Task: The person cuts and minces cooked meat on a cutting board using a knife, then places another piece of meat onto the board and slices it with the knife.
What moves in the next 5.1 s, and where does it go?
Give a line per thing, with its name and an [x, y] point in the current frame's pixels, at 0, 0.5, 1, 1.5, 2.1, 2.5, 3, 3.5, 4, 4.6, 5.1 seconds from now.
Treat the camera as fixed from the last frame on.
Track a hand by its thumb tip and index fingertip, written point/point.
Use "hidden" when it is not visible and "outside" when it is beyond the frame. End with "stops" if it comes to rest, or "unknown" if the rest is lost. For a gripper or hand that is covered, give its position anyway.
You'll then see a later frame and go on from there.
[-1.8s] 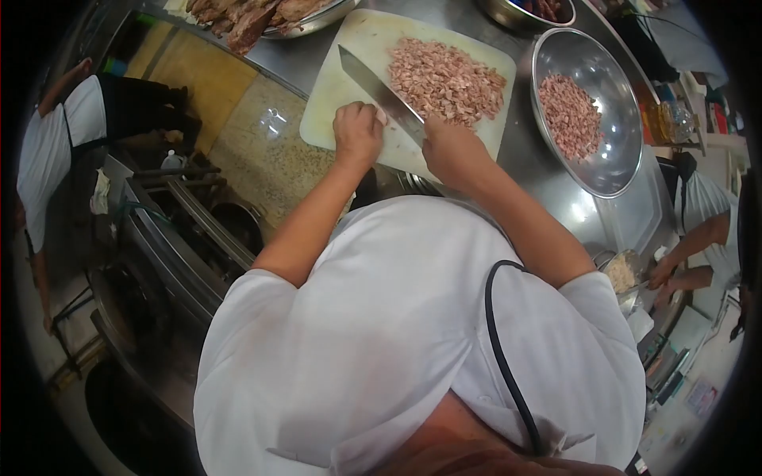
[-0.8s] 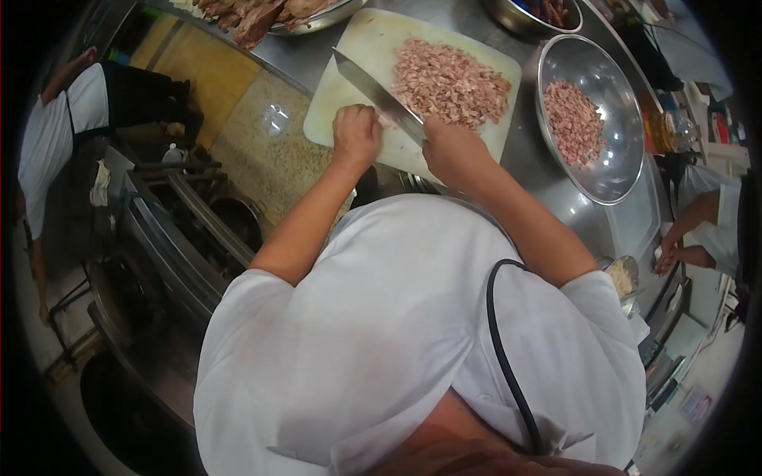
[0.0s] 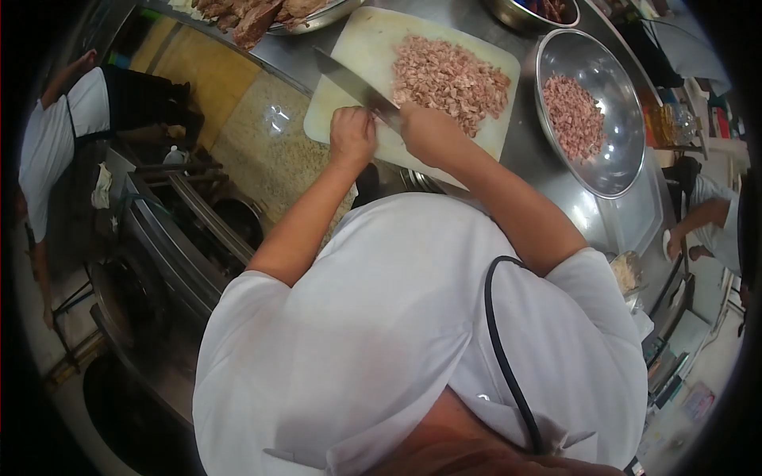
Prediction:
steel cleaver with wooden handle: [367, 93] [362, 91] [367, 102] [496, 68] [479, 88] [468, 97] [473, 97] [478, 100] [481, 110] [476, 101] [470, 80]
small steel bowl of red sausages: [533, 11] [533, 11] [533, 11] [533, 11] [533, 11] [533, 11] [533, 11] [533, 11] [549, 9] outside outside
pile of diced meat: [450, 81] [450, 81] [450, 81] [450, 81] [447, 83] [431, 74] [429, 74] [436, 89] [451, 92] stops
left hand: [370, 120]/[370, 113] [369, 119]/[368, 114] [369, 121]/[368, 113] [432, 154]/[402, 95] [462, 133]/[436, 74] [462, 107]/[438, 62] [462, 105]/[439, 61] [476, 68]/[451, 38] [520, 10]/[516, 1] [480, 9]/outside [530, 108]/[540, 97]
right hand: [409, 126]/[413, 123] [407, 122]/[408, 118] [418, 139]/[418, 137] [513, 122]/[515, 118] [494, 141]/[496, 136] [472, 144]/[472, 143] [474, 139]/[475, 138] stops

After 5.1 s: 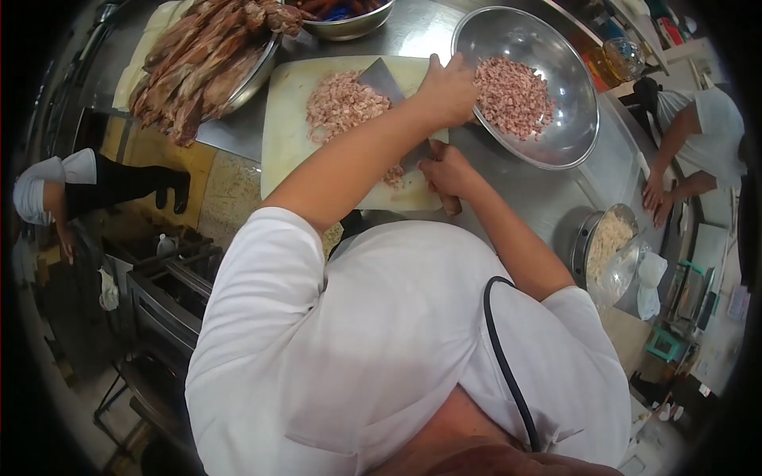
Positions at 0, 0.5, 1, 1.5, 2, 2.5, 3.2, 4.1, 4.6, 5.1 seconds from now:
steel cleaver with wooden handle: [395, 105] [410, 136] [415, 126] [409, 131] [400, 134] [458, 69] [420, 64] [416, 135] [399, 142] [426, 117]
large steel mixing bowl of diced meat: [525, 88] [480, 38] stops
pile of diced meat: [348, 113] [348, 113] [363, 130] [348, 121] [349, 119] [427, 25] [352, 130] [357, 137] [368, 116] [402, 74]
left hand: [461, 111]/[469, 95] [446, 76]/[436, 58] [394, 113]/[364, 88] [403, 130]/[383, 104] [395, 134]/[381, 110] [458, 52]/[450, 22] [351, 41]/[340, 50] [386, 161]/[358, 112] [396, 123]/[384, 98] [427, 85]/[418, 58]
right hand: [421, 164]/[424, 159] [423, 165]/[423, 160] [431, 164]/[438, 165] [416, 169]/[421, 171] [413, 177]/[416, 176] [460, 111]/[465, 111] [461, 111]/[459, 110] [445, 172]/[453, 178] [412, 175]/[420, 179] [436, 145]/[442, 150]

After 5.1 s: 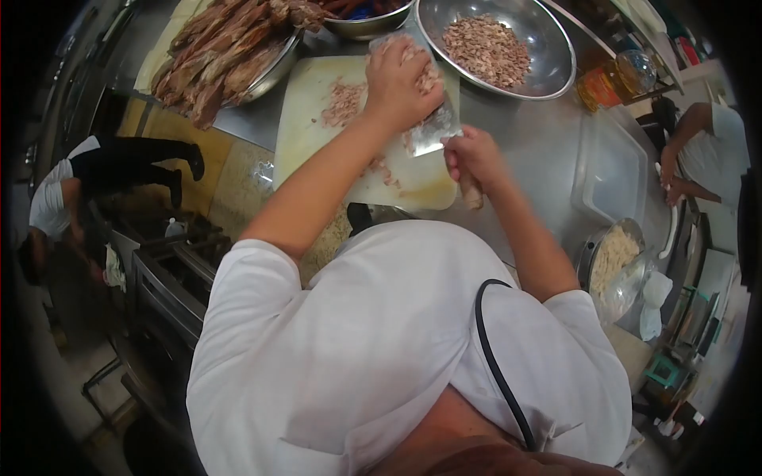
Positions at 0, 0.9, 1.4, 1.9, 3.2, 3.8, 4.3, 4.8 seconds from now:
steel cleaver with wooden handle: [435, 114] [416, 76] [351, 97] [435, 126] [511, 64] [407, 89] [396, 102] [398, 98]
pile of diced meat: [413, 71] [481, 52] stops
long piece of cooked meat: hidden hidden hidden hidden hidden hidden [209, 86] [284, 20]
left hand: [437, 84]/[428, 58] [392, 109]/[375, 89] [373, 150]/[325, 118] [362, 137]/[315, 107] [482, 8]/[480, 4] [318, 34]/[314, 38] [200, 63]/[197, 46] [255, 51]/[253, 42]
right hand: [442, 142]/[449, 147] [460, 117]/[459, 117] [393, 102]/[395, 102] [460, 164]/[468, 177] [507, 96]/[507, 108] [436, 136]/[446, 138] [425, 147]/[434, 146] [426, 143]/[435, 142]

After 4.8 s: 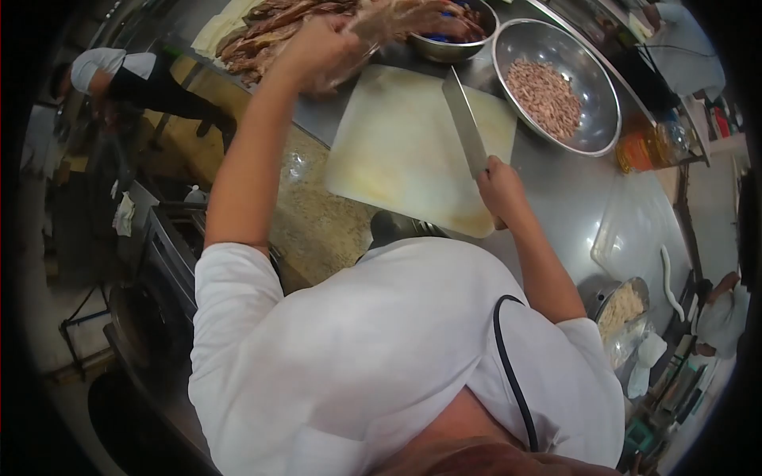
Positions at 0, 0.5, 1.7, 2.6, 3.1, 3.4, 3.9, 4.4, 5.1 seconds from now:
steel cleaver with wooden handle: [466, 126] [490, 152] [385, 174] [436, 139] [468, 150] [463, 154] [463, 154] [443, 146] [412, 180]
long piece of cooked meat: [383, 24] [401, 128] [398, 131] [392, 133] [377, 118] [374, 112] [370, 119] [416, 147] [424, 141]
left hand: [350, 44]/[347, 34] [381, 127]/[385, 130] [353, 175]/[352, 178] [371, 167]/[365, 136] [345, 144]/[352, 153] [354, 130]/[352, 142] [350, 132]/[354, 137] [389, 169]/[391, 165] [379, 181]/[376, 177]
right hand: [482, 174]/[489, 175] [499, 193]/[497, 193] [437, 211]/[447, 211] [466, 191]/[476, 196] [488, 200]/[495, 207] [486, 200]/[491, 203] [486, 200]/[492, 204] [475, 203]/[482, 207] [457, 216]/[464, 216]

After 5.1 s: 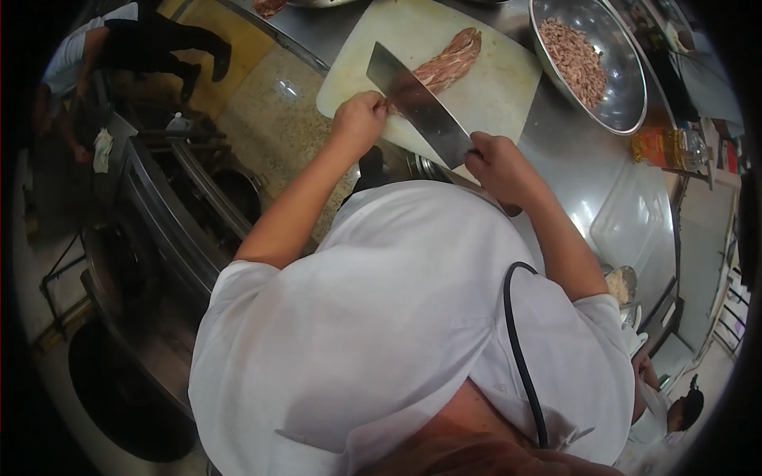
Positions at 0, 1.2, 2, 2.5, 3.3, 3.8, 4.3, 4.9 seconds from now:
steel cleaver with wooden handle: [424, 109] [401, 110] [501, 89] [503, 102] [506, 103] [482, 61] [449, 71] [443, 88]
long piece of cooked meat: [441, 71] [435, 72] [431, 75] [434, 72] [447, 66] [432, 70] [398, 69] [420, 82]
left hand: [383, 108]/[380, 103] [381, 114]/[374, 108] [383, 110]/[378, 103] [368, 73]/[363, 69] [437, 95]/[429, 70] [412, 92]/[402, 74] [407, 86]/[385, 73] [410, 70]/[409, 61]
right hand: [471, 158]/[477, 160] [446, 152]/[452, 151] [515, 149]/[522, 156] [516, 155]/[521, 161] [516, 159]/[520, 165] [508, 129]/[508, 134] [485, 115]/[484, 118] [484, 151]/[487, 145]

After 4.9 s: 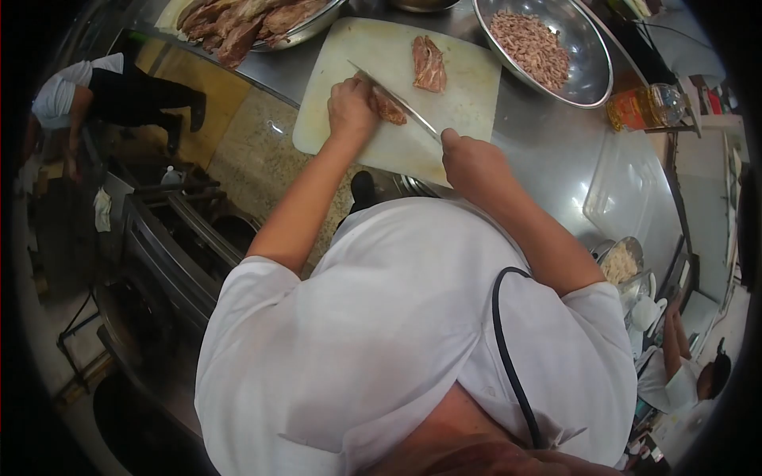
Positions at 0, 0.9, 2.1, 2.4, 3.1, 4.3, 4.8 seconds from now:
steel cleaver with wooden handle: [402, 106] [370, 75] [393, 104] [370, 87] [389, 103] [362, 91] [386, 104]
long piece of cooked meat: [383, 104] [383, 101] [380, 102] [380, 99] [376, 99] [372, 92] [374, 91]
left hand: [371, 94]/[369, 86] [370, 99]/[368, 90] [367, 102]/[367, 92] [368, 100]/[366, 90] [364, 103]/[363, 93] stops
right hand: [453, 157]/[455, 150] [413, 106]/[414, 104] [448, 146]/[448, 144] [416, 125]/[418, 122] [436, 143]/[443, 143] [405, 127]/[409, 123] [436, 146]/[438, 143]

